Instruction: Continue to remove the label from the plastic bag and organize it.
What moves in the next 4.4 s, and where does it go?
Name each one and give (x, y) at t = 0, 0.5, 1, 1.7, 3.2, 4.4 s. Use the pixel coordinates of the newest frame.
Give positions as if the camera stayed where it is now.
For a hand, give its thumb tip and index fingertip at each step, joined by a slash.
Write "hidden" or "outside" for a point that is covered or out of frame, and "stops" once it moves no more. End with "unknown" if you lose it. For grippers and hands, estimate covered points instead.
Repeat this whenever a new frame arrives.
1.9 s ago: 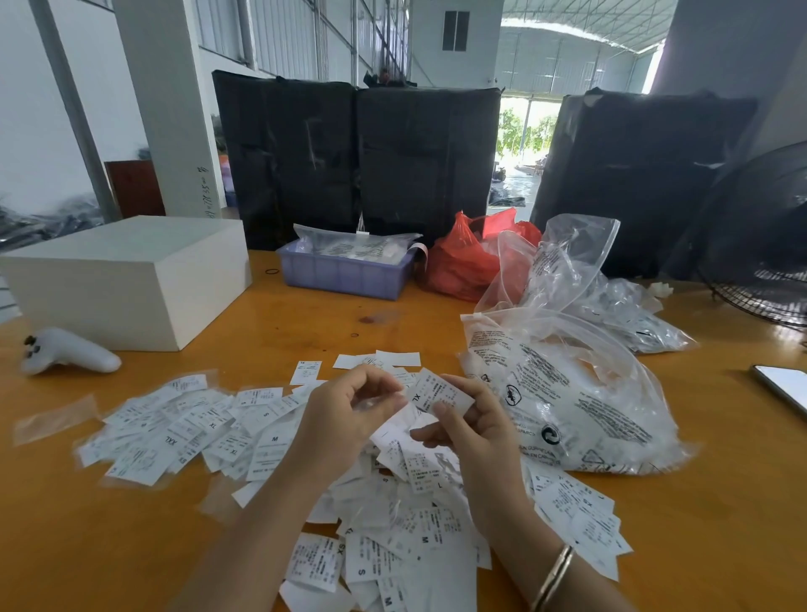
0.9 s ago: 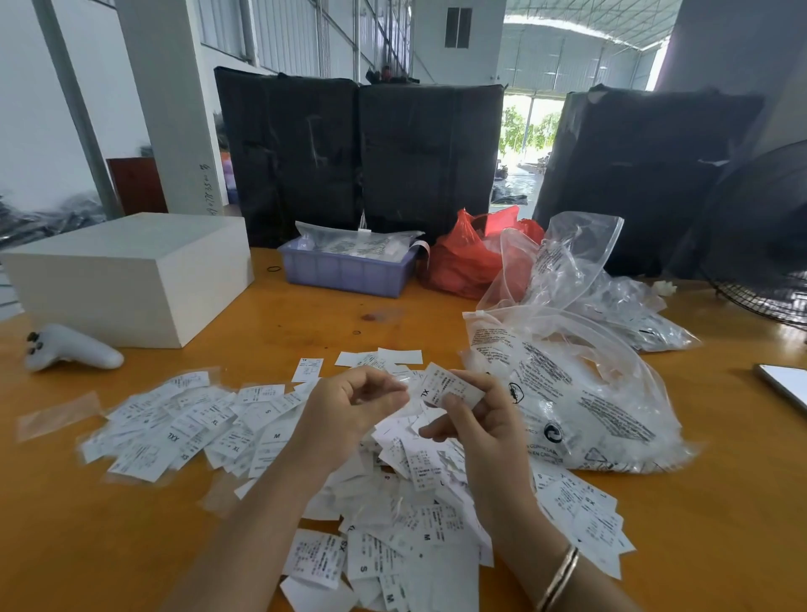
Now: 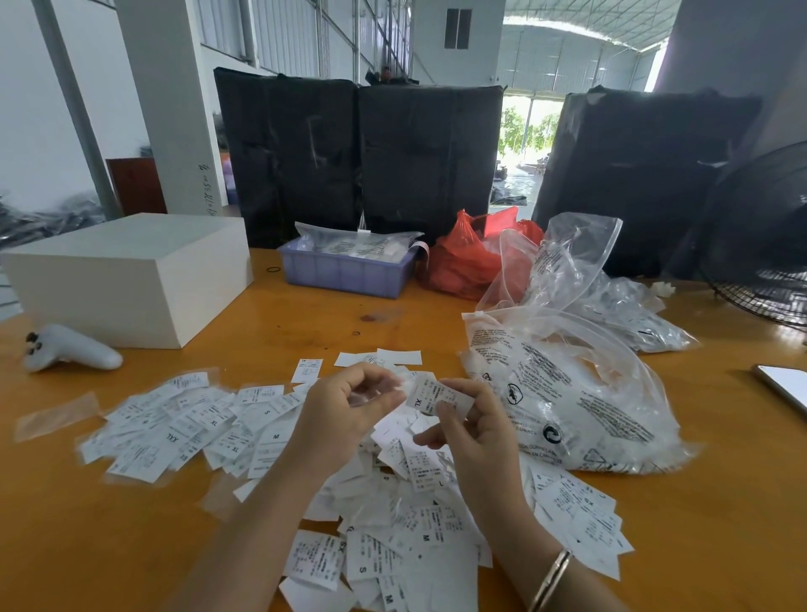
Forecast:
white printed label: (440, 399) (422, 418) (399, 419) hidden hidden hidden
small clear plastic sleeve: (393, 384) (397, 415) (397, 419) hidden hidden hidden
small clear plastic sleeve: hidden hidden hidden hidden (411, 398) (361, 375)
left hand: (404, 391)/(401, 384) (418, 410)/(420, 411) (410, 399)/(414, 400) (304, 395)/(290, 372) (419, 407)/(416, 407) (359, 363)/(363, 376)
right hand: (437, 406)/(435, 390) (422, 417)/(413, 393) (416, 415)/(403, 412) (549, 398)/(539, 375) (416, 407)/(411, 378) (410, 462)/(399, 418)

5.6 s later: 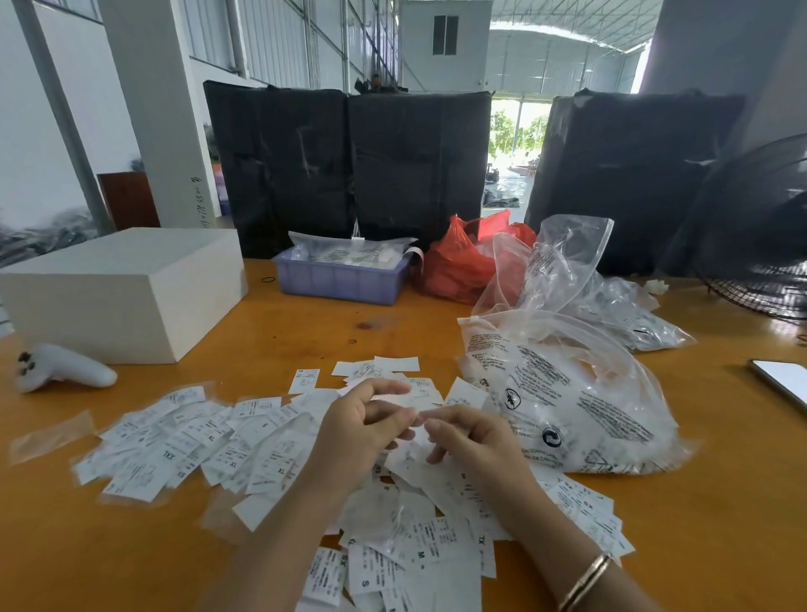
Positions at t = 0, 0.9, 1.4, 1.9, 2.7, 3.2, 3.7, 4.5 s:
white printed label: (429, 421) (456, 406) (476, 399) (465, 400) (470, 397) (466, 398) (449, 410) (445, 405)
left hand: (415, 404)/(410, 384) (409, 400)/(411, 415) (410, 405)/(419, 417) (412, 402)/(415, 409) (418, 416)/(423, 407) (417, 415)/(419, 396) (415, 418)/(419, 393) (410, 408)/(411, 380)
right hand: (422, 417)/(413, 419) (455, 405)/(443, 367) (458, 398)/(452, 389) (436, 402)/(433, 404) (442, 401)/(434, 400) (442, 400)/(435, 399) (423, 415)/(421, 415) (427, 407)/(434, 436)

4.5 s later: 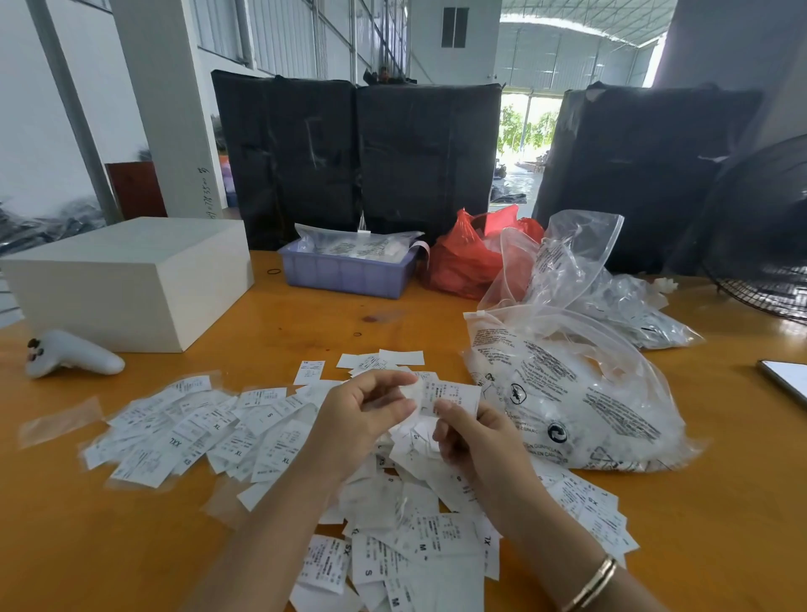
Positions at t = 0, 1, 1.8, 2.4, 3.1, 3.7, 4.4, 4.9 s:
small clear plastic sleeve: (400, 395) (405, 394) (401, 394) (399, 398) (399, 401) (398, 403) (383, 402) (304, 407)
white printed label: (450, 399) (458, 392) (448, 406) (440, 422) (435, 427) (427, 419) (383, 402) (304, 407)
left hand: (415, 401)/(417, 373) (415, 401)/(416, 374) (412, 401)/(417, 376) (415, 400)/(415, 383) (416, 398)/(419, 380) (416, 403)/(419, 387) (414, 389)/(401, 370) (324, 389)/(296, 363)
right hand: (432, 400)/(439, 428) (439, 396)/(439, 414) (433, 408)/(432, 431) (426, 422)/(433, 440) (427, 419)/(420, 419) (424, 415)/(434, 379) (426, 425)/(406, 389) (468, 408)/(451, 371)

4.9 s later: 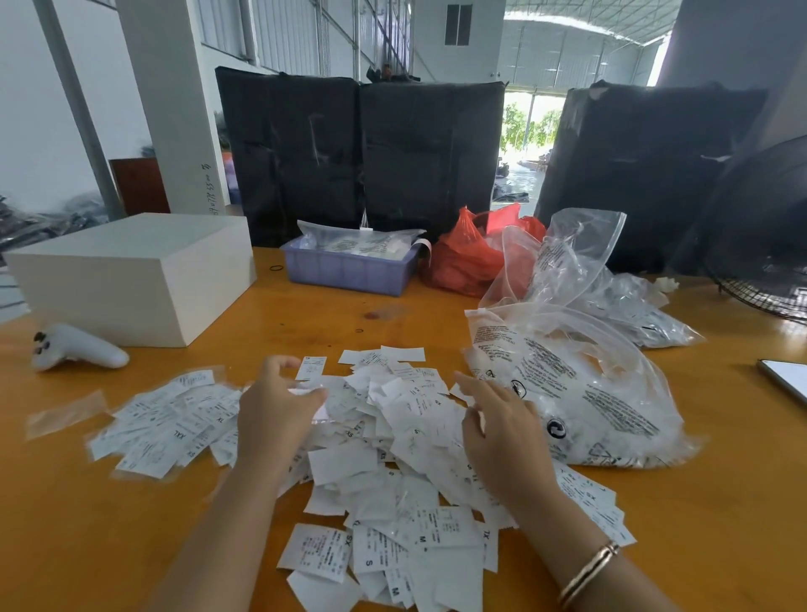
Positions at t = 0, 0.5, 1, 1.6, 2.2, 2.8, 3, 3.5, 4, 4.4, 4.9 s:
small clear plastic sleeve: hidden hidden hidden hidden (541, 372) (418, 397) (415, 396) (416, 392) (393, 369) (357, 353) (359, 359)
white printed label: hidden hidden hidden hidden hidden hidden hidden hidden hidden (414, 420) (434, 418)
left hand: (326, 384)/(299, 358) (392, 400)/(403, 392) (420, 425)/(431, 422) (421, 430)/(430, 427) (424, 425)/(433, 422) (416, 401)/(417, 383) (414, 403)/(411, 384) (409, 390)/(411, 401) (395, 382)/(397, 384) (377, 361)/(373, 375) (371, 368)/(375, 370)
right hand: (468, 403)/(452, 367) (547, 382)/(542, 361) (544, 388)/(535, 370) (570, 404)/(554, 373) (543, 369)/(532, 350) (431, 409)/(420, 383) (419, 407)/(417, 405) (421, 398)/(414, 398) (439, 393)/(425, 394) (410, 424)/(400, 412) (437, 389)/(424, 405)

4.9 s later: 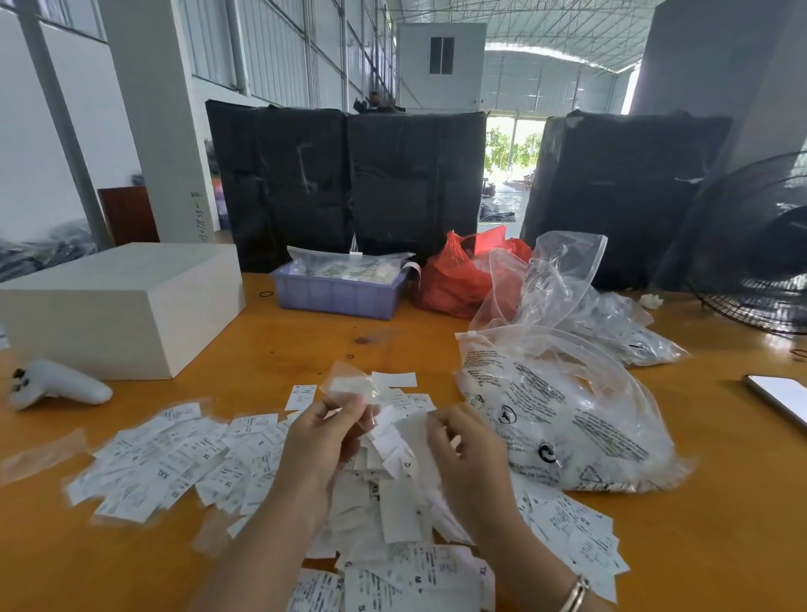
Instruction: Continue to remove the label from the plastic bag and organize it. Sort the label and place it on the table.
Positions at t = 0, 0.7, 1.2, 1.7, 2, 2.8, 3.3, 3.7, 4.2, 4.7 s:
small clear plastic sleeve: (349, 389) (353, 396) (355, 397) (372, 400) (387, 412) (399, 425) (403, 441) (404, 435) (303, 400) hidden
white printed label: (426, 448) (433, 427) (434, 422) (445, 408) (462, 407) (450, 416) (430, 434) (405, 435) (303, 400) hidden
left hand: (362, 398)/(365, 400) (368, 408)/(365, 393) (376, 410)/(367, 394) (381, 405)/(389, 394) (396, 416)/(409, 426) (407, 427)/(418, 428) (418, 440)/(420, 446) (409, 432)/(411, 429) (304, 397)/(309, 391) (316, 412)/(306, 385)
right hand: (428, 418)/(416, 435) (428, 439)/(418, 449) (424, 435)/(428, 394) (443, 419)/(445, 428) (465, 409)/(464, 408) (456, 410)/(447, 413) (430, 431)/(424, 444) (427, 436)/(420, 426) (491, 404)/(478, 387) (566, 415)/(551, 387)

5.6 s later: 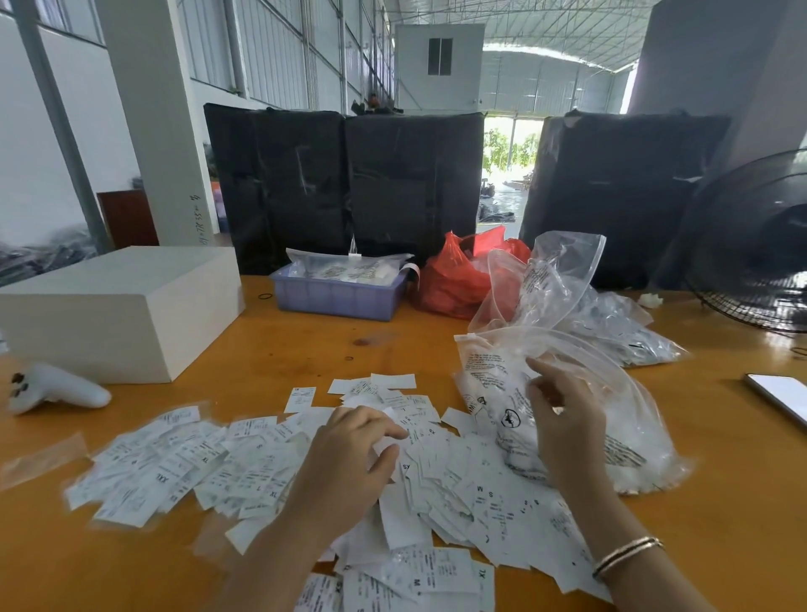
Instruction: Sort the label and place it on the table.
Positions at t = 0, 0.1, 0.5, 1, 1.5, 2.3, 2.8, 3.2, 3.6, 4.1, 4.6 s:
small clear plastic sleeve: (526, 382) (491, 395) (422, 428) (389, 434) (387, 432) (389, 437) (392, 437) (392, 432) (384, 418) (403, 416) (407, 421)
white printed label: hidden hidden hidden hidden hidden (480, 481) (480, 420) (467, 407) (436, 429) (452, 416) (481, 405)
left hand: (399, 438)/(411, 427) (411, 430)/(420, 420) (426, 426)/(431, 427) (389, 421)/(397, 416) (384, 421)/(396, 414) (383, 423)/(395, 420) (385, 423)/(397, 418) (395, 432)/(395, 405) (381, 408)/(374, 401) (414, 432)/(407, 402) (402, 416)/(412, 419)
right hand: (531, 389)/(526, 360) (495, 392)/(491, 361) (432, 428)/(429, 391) (474, 489)/(466, 465) (462, 475)/(482, 472) (465, 489)/(466, 468) (471, 418)/(461, 403) (451, 414)/(447, 416) (420, 438)/(414, 462) (435, 432)/(433, 445) (459, 408)/(459, 408)

